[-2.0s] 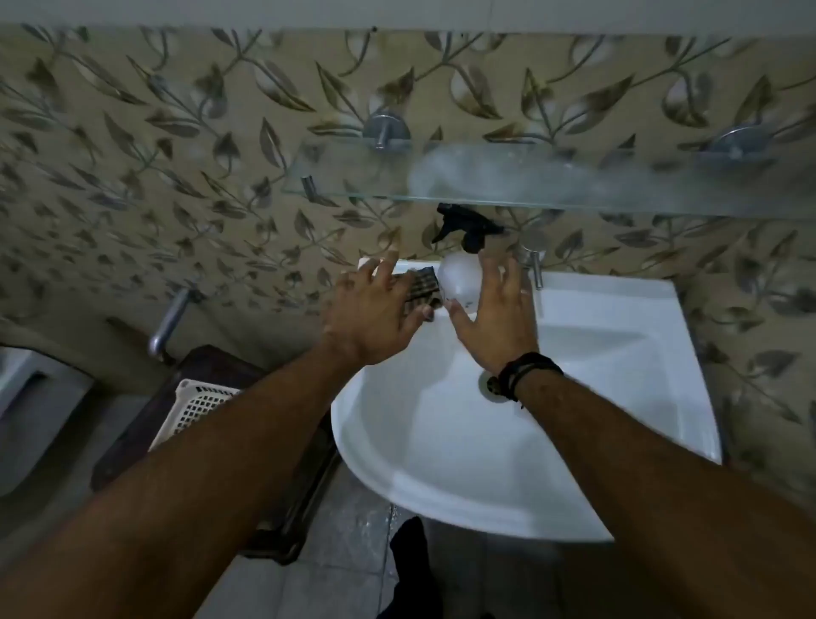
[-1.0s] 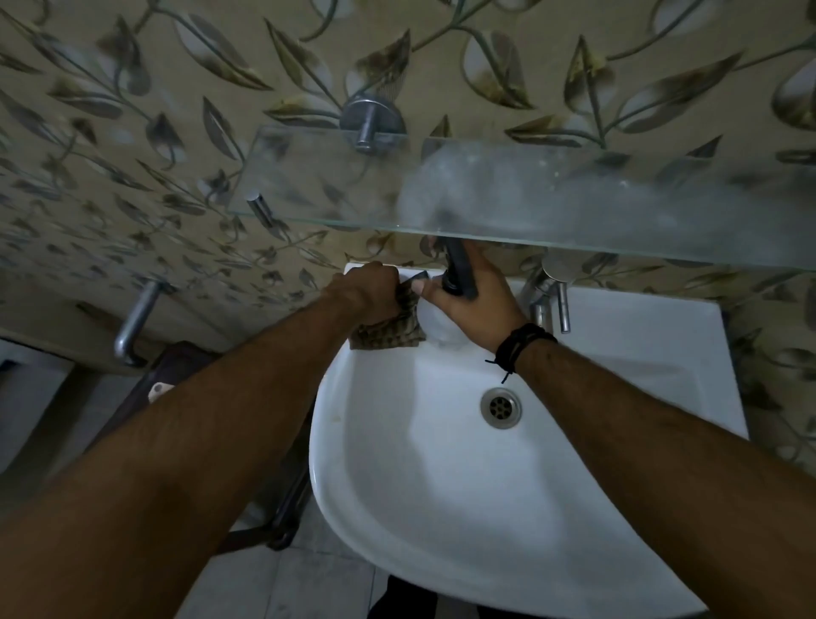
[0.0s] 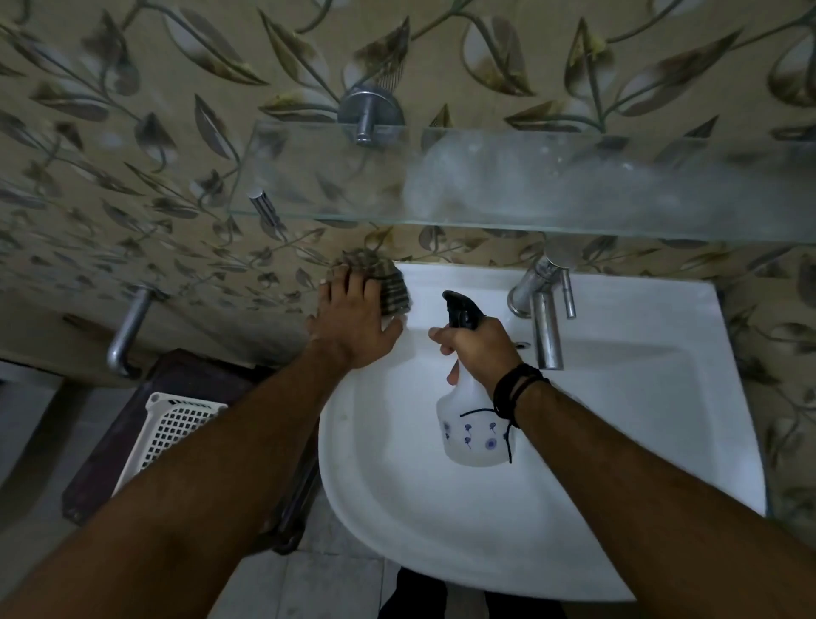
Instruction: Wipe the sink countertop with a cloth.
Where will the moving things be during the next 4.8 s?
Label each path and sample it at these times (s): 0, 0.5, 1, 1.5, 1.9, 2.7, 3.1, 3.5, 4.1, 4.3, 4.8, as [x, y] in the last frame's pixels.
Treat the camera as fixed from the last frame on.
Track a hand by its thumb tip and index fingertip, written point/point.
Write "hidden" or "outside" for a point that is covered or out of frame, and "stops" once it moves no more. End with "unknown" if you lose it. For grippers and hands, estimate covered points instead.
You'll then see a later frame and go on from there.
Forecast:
checkered cloth: [377, 281] [381, 288] [426, 294] [493, 319] [506, 329] [661, 299] [623, 307] [606, 308] [638, 371] [608, 363] [314, 54]
white spray bottle with black trigger: [471, 396] [484, 399] [511, 431] [689, 463] [717, 474] [798, 502] [780, 496] [760, 490] [682, 501] [658, 504] [550, 471]
left hand: [400, 319]/[372, 288] [420, 328]/[396, 283] [459, 337]/[453, 291] [536, 362]/[513, 312] [555, 375]/[552, 326] [734, 341]/[708, 296] [642, 355]/[664, 313] [615, 351]/[638, 317] [608, 386]/[643, 369] [564, 392]/[613, 357] [215, 61]/outside
right hand: [433, 331]/[439, 323] [445, 332]/[457, 303] [473, 361]/[476, 366] [643, 384]/[649, 397] [674, 392]/[682, 404] [764, 398]/[763, 386] [732, 395]/[763, 390] [717, 397]/[725, 408] [645, 401]/[640, 402] [610, 394]/[604, 401] [470, 336]/[472, 349]

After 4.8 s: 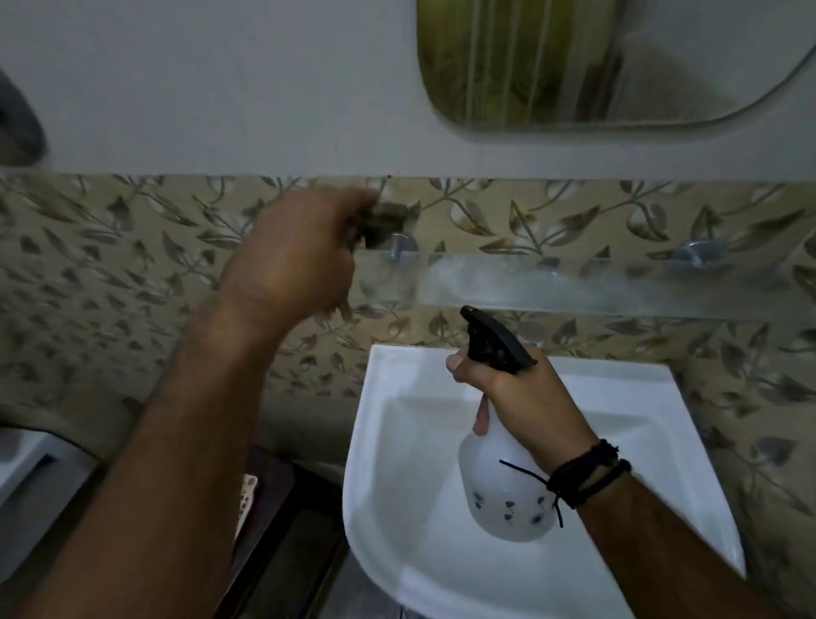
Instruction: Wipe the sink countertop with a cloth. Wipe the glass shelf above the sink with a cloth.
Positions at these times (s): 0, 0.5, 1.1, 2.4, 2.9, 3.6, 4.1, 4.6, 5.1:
checkered cloth: [377, 225] [386, 257] [395, 261] [442, 267] [593, 282] [681, 290] [735, 294] [753, 291] [530, 276]
white spray bottle with black trigger: [504, 444] [486, 399] [514, 391] [669, 404] [760, 419] outside outside outside [682, 442]
left hand: [339, 228]/[374, 184] [384, 272]/[376, 264] [417, 275]/[403, 253] [472, 282]/[455, 255] [635, 305]/[619, 274] [747, 324]/[732, 281] [803, 328]/[782, 279] outside/[792, 289] [569, 302]/[556, 269]
right hand: [451, 358]/[454, 368] [443, 314]/[446, 327] [474, 305]/[479, 328] [625, 314]/[632, 333] [719, 323]/[721, 349] [771, 331]/[782, 332] outside outside [634, 349]/[638, 365]

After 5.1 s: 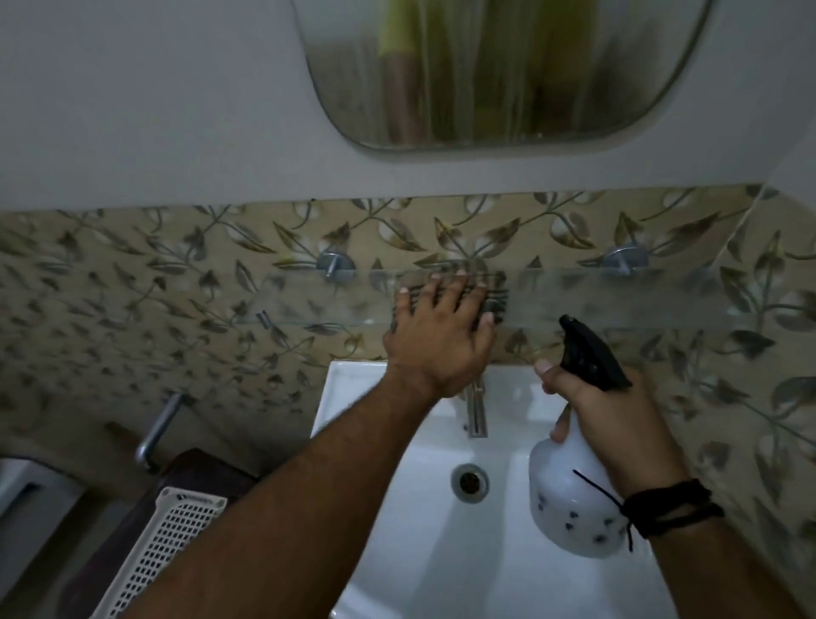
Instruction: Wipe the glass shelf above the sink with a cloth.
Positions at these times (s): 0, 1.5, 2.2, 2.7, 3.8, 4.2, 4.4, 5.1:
checkered cloth: [454, 291] [312, 305] [406, 308] [514, 302] [697, 318] [594, 321] [501, 309] [323, 323]
white spray bottle with black trigger: [580, 454] [375, 409] [443, 417] [557, 431] [709, 474] [637, 462] [569, 448] [416, 433]
left hand: [489, 315]/[481, 282] [280, 303]/[308, 286] [375, 303]/[413, 291] [479, 293]/[521, 286] [654, 291]/[698, 298] [556, 305]/[594, 307] [468, 295]/[496, 299] [291, 325]/[313, 309]
right hand: [537, 361]/[541, 377] [361, 350]/[365, 367] [432, 360]/[430, 364] [538, 368]/[533, 365] [688, 402]/[706, 418] [611, 391]/[615, 405] [544, 384]/[547, 381] [393, 377]/[398, 369]

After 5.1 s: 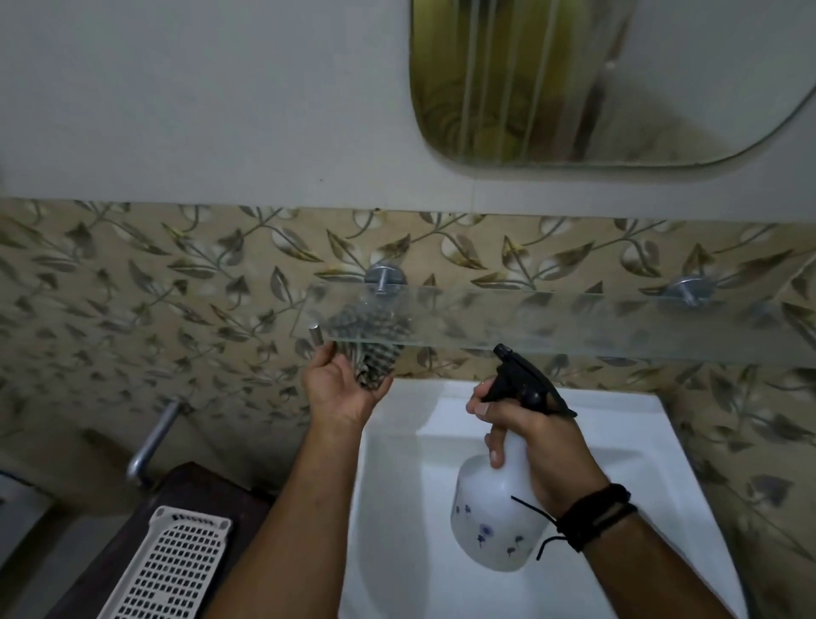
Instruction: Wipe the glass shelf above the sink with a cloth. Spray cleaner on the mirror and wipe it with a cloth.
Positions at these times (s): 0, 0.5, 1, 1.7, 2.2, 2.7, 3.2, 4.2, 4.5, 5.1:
checkered cloth: [370, 340] [255, 312] [393, 268] [538, 301] [693, 314] [643, 318] outside hidden hidden outside
white spray bottle with black trigger: [505, 472] [471, 461] [504, 467] [642, 487] [815, 505] [736, 454] [682, 286] outside outside outside
left hand: [335, 340]/[361, 325] [214, 303]/[248, 283] [418, 293]/[415, 269] [589, 327]/[564, 290] [759, 370]/[723, 312] [611, 330]/[642, 300] outside unknown
right hand: [477, 410]/[477, 400] [442, 393]/[444, 384] [472, 398]/[476, 389] [609, 402]/[609, 397] [784, 410]/[791, 404] [702, 360]/[699, 358] [634, 151]/[628, 155] outside outside outside

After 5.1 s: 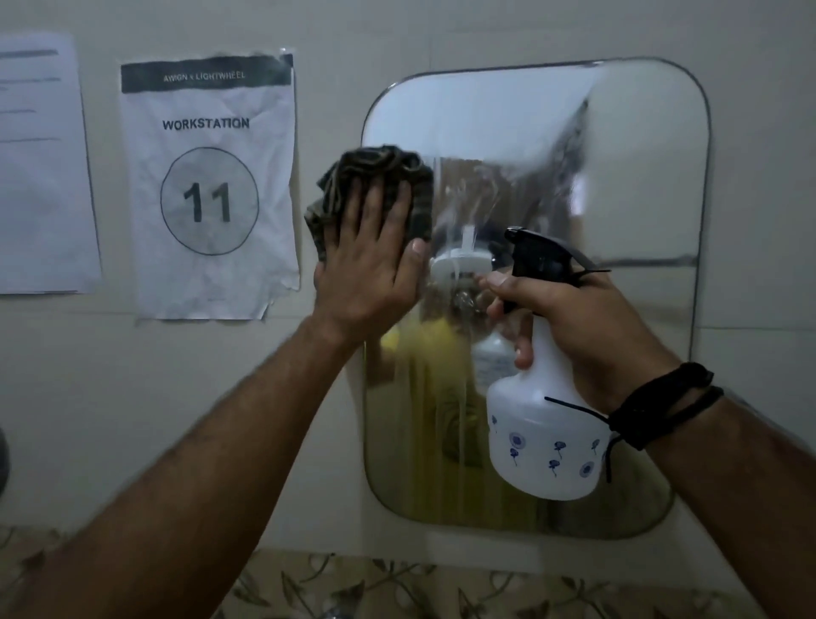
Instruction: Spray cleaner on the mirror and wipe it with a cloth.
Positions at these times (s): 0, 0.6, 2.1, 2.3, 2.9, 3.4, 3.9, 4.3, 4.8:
checkered cloth: [372, 197] [374, 286] [395, 457] [397, 437] [420, 422] [450, 407] [431, 317] [427, 332] [428, 276]
white spray bottle with black trigger: [547, 380] [535, 401] outside outside outside outside outside [581, 569] [593, 519]
left hand: [413, 242]/[399, 183] [417, 333]/[396, 274] [432, 513]/[420, 451] [439, 487]/[416, 430] [463, 473]/[444, 417] [489, 461]/[470, 404] [475, 365]/[449, 314] [477, 373]/[452, 317] [476, 321]/[457, 263]
right hand: [497, 281]/[489, 297] [488, 303]/[483, 323] [493, 553]/[506, 582] [502, 540]/[507, 564] [518, 531]/[518, 538] [536, 530]/[538, 545] [540, 521]/[544, 542] [529, 463]/[531, 481] [537, 414]/[543, 437]

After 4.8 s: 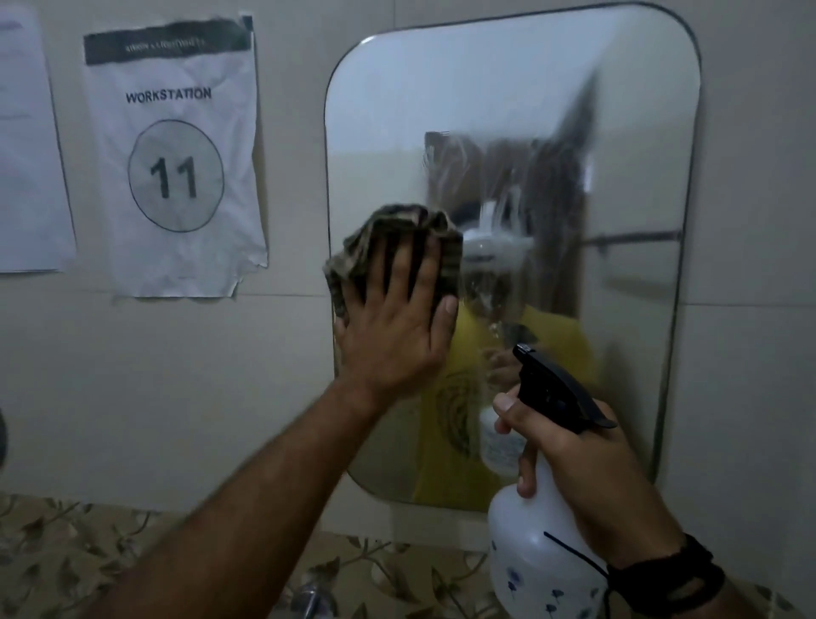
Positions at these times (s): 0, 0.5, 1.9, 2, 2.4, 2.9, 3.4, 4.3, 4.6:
checkered cloth: [395, 250] [395, 174] [444, 101] [449, 123] [456, 131] [472, 152] [478, 117] [461, 170] [479, 249]
white spray bottle with black trigger: [546, 500] [553, 430] [614, 343] [617, 348] [618, 359] [633, 378] [631, 406] [628, 450] [624, 474]
left hand: [445, 298]/[426, 236] [444, 223]/[424, 159] [495, 150]/[477, 79] [497, 180]/[482, 111] [507, 182]/[489, 113] [522, 207]/[508, 138] [531, 179]/[515, 112] [516, 223]/[495, 163] [527, 303]/[513, 241]
right hand: [497, 392]/[501, 416] [510, 325]/[508, 327] [567, 232]/[556, 258] [569, 237]/[557, 268] [569, 259]/[562, 285] [587, 275]/[577, 288] [580, 301]/[568, 306] [585, 353]/[578, 360] [579, 368]/[569, 372]

